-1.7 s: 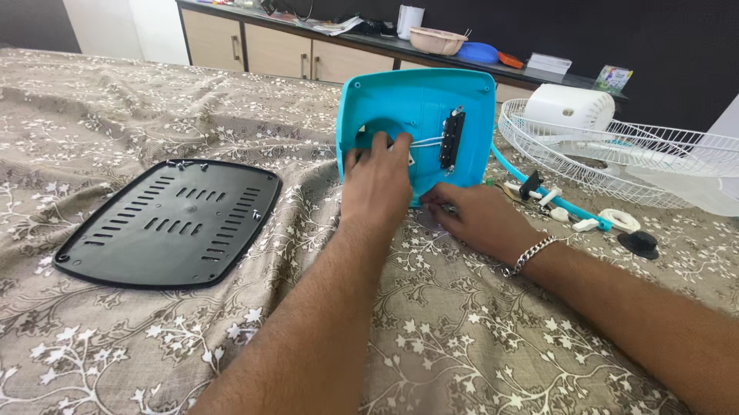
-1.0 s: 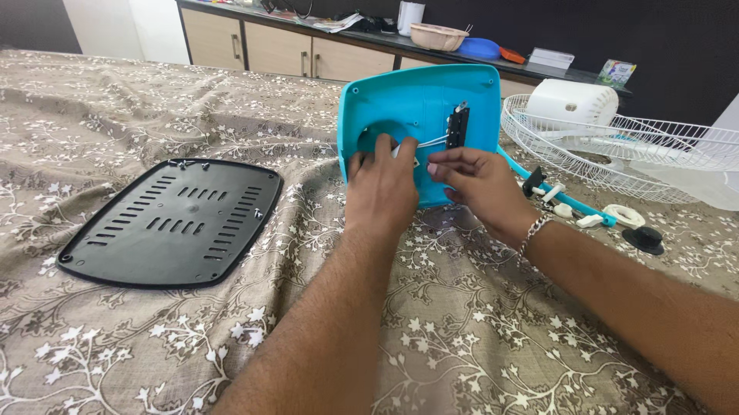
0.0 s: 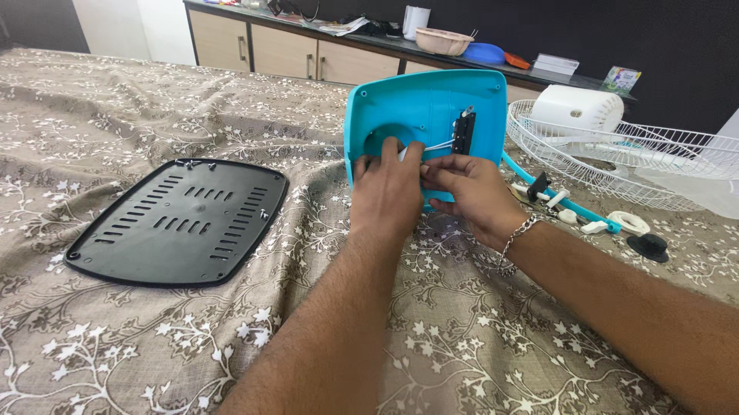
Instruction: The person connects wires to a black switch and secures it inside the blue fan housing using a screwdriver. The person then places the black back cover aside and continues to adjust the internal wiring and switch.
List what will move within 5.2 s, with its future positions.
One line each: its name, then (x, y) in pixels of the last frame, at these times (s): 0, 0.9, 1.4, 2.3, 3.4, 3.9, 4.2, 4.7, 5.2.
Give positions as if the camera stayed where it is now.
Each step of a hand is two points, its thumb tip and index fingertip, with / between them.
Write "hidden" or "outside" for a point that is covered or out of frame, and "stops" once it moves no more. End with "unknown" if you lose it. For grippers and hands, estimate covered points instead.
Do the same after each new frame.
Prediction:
green screwdriver: hidden hidden (495, 195) (511, 152) (458, 190) (457, 192) (457, 192) (456, 192) (462, 181)
right hand: (429, 170)/(423, 171) (429, 172)/(427, 170) (494, 144)/(498, 147) (520, 162)/(507, 161) (442, 194)/(451, 178) (444, 198)/(452, 183) (442, 200)/(449, 181) (442, 198)/(449, 180) (446, 189)/(456, 173)

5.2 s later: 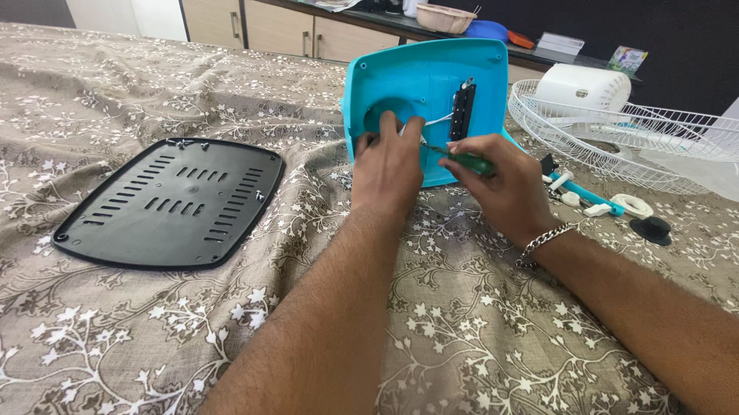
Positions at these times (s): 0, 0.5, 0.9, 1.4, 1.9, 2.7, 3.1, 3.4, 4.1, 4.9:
right hand: (446, 168)/(458, 150) (451, 170)/(453, 153) (442, 171)/(456, 155) (447, 165)/(459, 148) (452, 172)/(475, 169) (451, 170)/(471, 157) (452, 176)/(470, 168) (452, 180)/(466, 171) (452, 169)/(474, 163) (465, 159)/(482, 166)

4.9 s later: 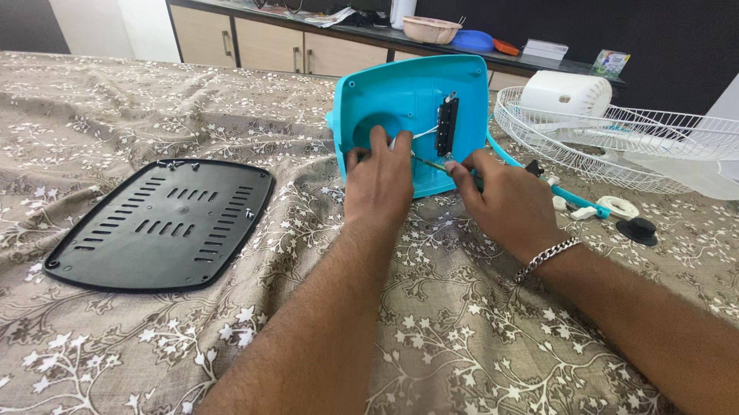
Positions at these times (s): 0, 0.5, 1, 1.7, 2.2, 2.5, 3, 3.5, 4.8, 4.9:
blue fan base housing: (411, 126) (411, 125) (413, 129) (414, 125) (415, 124) (430, 121) stops
green screwdriver: (447, 171) (449, 179) (447, 174) (444, 170) (440, 162) (440, 160) (441, 158) (462, 167) (467, 169) (472, 170)
left hand: (397, 165)/(401, 144) (405, 167)/(404, 144) (409, 166)/(404, 131) (362, 116)/(345, 105) (369, 112)/(348, 101) (379, 118)/(359, 96) (378, 113)/(355, 95) (388, 120)/(366, 100) stops
right hand: (450, 171)/(468, 176) (449, 187)/(465, 177) (447, 176)/(460, 163) (443, 176)/(457, 174) (448, 168)/(450, 178) (451, 159)/(446, 173) (449, 163)/(456, 174) (455, 158)/(444, 175) (441, 155)/(432, 171) (443, 152)/(429, 168)

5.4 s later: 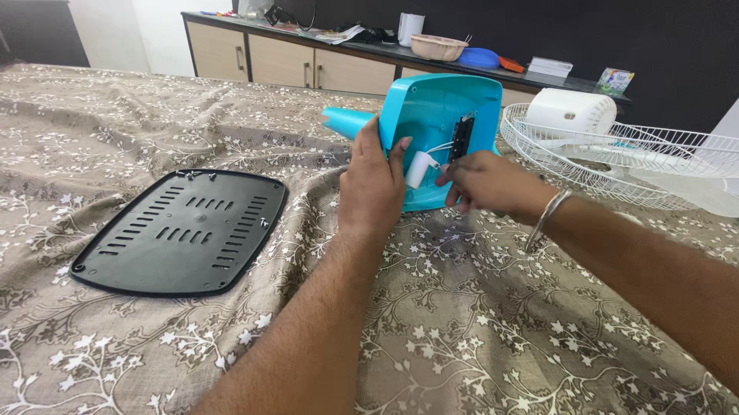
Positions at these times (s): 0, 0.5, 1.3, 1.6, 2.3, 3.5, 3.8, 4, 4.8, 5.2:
blue fan base housing: (440, 139) (436, 140) (419, 149) stops
green screwdriver: (449, 171) (444, 169) (537, 240) (543, 241) stops
left hand: (402, 141)/(376, 118) (401, 140)/(373, 117) (325, 130)/(301, 149) (272, 221)/(257, 212) (259, 194)/(245, 194) (379, 195)/(351, 216) (289, 213)/(288, 201) (290, 217)/(282, 201) (275, 200)/(275, 200) (265, 198)/(249, 201)
right hand: (450, 171)/(437, 186) (452, 168)/(448, 176) (474, 208)/(479, 208) (483, 214)/(497, 212) (495, 172)/(496, 187) (461, 213)/(446, 217) (478, 194)/(456, 203) (482, 193)/(457, 198) (485, 187)/(482, 188) (491, 169)/(490, 188)

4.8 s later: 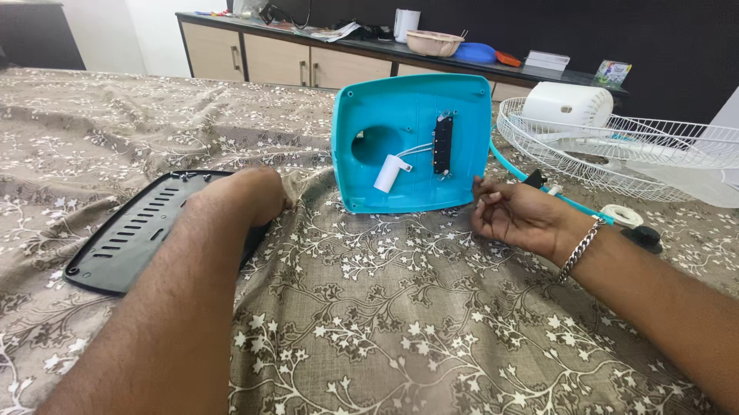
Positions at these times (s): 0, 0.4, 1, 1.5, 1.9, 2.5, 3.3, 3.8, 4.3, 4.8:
left hand: (271, 198)/(272, 199) (262, 196)/(246, 200) (365, 126)/(356, 116) (440, 132)/(439, 114) (447, 130)/(439, 119) (451, 123)/(441, 118) (448, 119)/(440, 116) (446, 123)/(437, 123) (455, 132)/(440, 122) (455, 135)/(438, 123)
right hand: (482, 180)/(478, 181) (487, 162)/(486, 180) (484, 171)/(471, 179) (478, 161)/(472, 161) (483, 166)/(485, 168) (473, 170)/(479, 177) (462, 173)/(456, 175) (455, 175)/(452, 183) stops

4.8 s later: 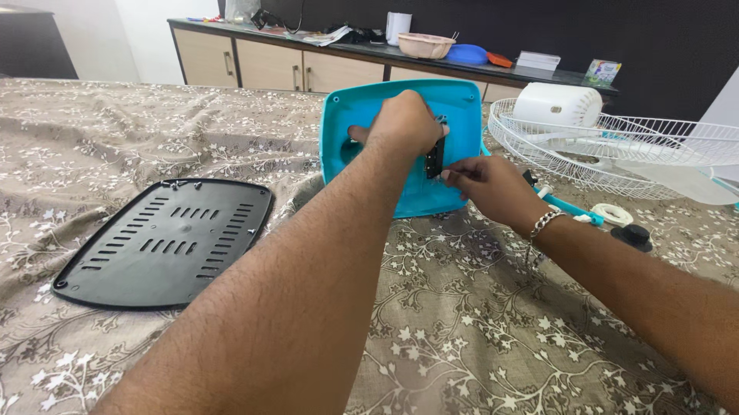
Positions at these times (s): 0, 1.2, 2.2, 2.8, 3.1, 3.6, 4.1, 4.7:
left hand: (444, 137)/(427, 125) (442, 131)/(430, 128) (446, 133)/(438, 122) (449, 150)/(438, 122) (447, 157)/(439, 120) (448, 157)/(439, 122) stops
right hand: (445, 178)/(446, 182) (449, 180)/(452, 176) (452, 184)/(454, 180) (479, 156)/(477, 158) (471, 175)/(473, 180) (464, 185)/(473, 193) (502, 134)/(493, 134) (460, 124)/(452, 123)

